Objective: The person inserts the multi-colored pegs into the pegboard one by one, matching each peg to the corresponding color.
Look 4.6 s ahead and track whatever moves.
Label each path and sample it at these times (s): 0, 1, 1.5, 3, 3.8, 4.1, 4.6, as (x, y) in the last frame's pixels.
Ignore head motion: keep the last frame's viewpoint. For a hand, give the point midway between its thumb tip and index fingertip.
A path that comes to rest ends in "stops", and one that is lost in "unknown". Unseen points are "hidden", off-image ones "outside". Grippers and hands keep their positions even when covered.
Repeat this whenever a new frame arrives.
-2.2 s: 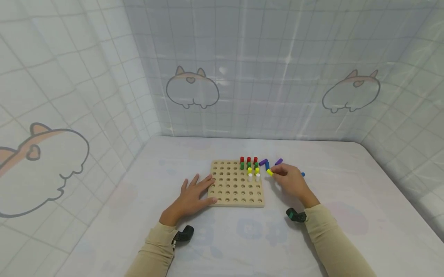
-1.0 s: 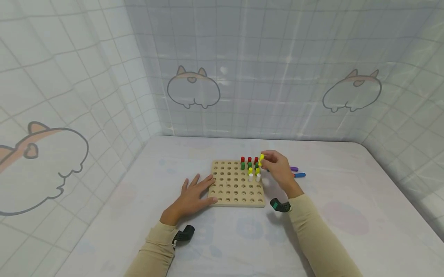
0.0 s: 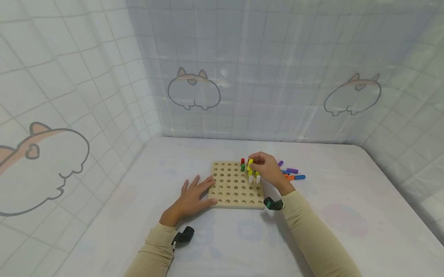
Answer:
yellow peg: (250, 165) (244, 170) (243, 172) stops
right hand: (243, 163) (238, 169) (237, 170) (250, 166) (286, 171) (296, 171) (300, 175)

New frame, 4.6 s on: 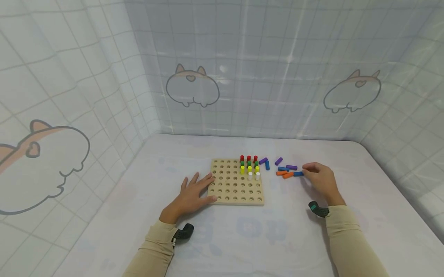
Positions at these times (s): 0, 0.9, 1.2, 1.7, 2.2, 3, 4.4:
blue peg: (298, 174) (297, 174) (298, 173) (298, 168) (291, 169) (276, 171) (259, 180)
right hand: (299, 169) (295, 176) (296, 173) (294, 166) (288, 165) (272, 168) (254, 179)

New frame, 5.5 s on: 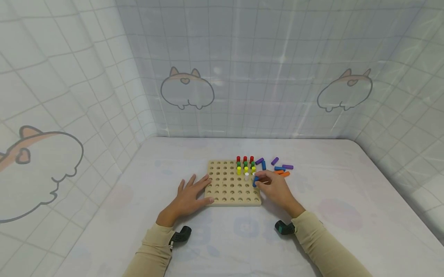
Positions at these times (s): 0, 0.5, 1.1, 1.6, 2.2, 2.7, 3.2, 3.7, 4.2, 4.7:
orange peg: (285, 175) (285, 175) (285, 175) (285, 175) (285, 175) (285, 175) (283, 177) (282, 173) (277, 177) (265, 184)
right hand: (250, 181) (249, 182) (249, 183) (264, 174) (282, 171) (280, 175) (279, 179) (278, 175) (271, 175) (260, 183)

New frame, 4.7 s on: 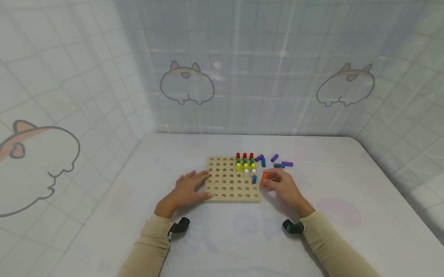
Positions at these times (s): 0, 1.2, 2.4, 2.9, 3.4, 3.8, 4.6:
orange peg: (264, 179) (258, 183) (257, 185) stops
right hand: (259, 179) (252, 183) (251, 185) (250, 186) (252, 185) (259, 180) (275, 165)

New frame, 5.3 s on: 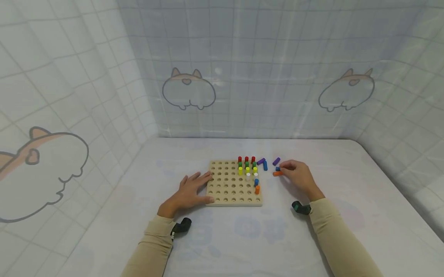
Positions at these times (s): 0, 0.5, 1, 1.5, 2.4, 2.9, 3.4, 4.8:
orange peg: (277, 174) (277, 172) (275, 173) (274, 169) (271, 169) (265, 171) (261, 172) (249, 187)
right hand: (275, 169) (273, 174) (271, 176) (271, 171) (266, 166) (261, 169) (256, 170) (243, 189)

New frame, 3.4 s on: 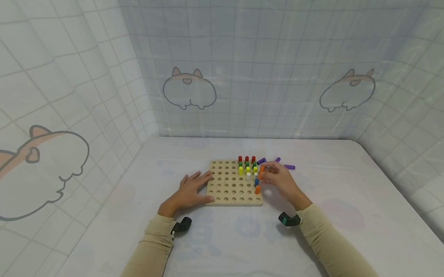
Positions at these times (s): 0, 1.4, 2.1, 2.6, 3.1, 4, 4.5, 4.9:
orange peg: (262, 172) (250, 187) stops
right hand: (256, 170) (243, 189) (242, 195) (242, 193) (253, 179) (279, 164) (279, 165) (277, 169)

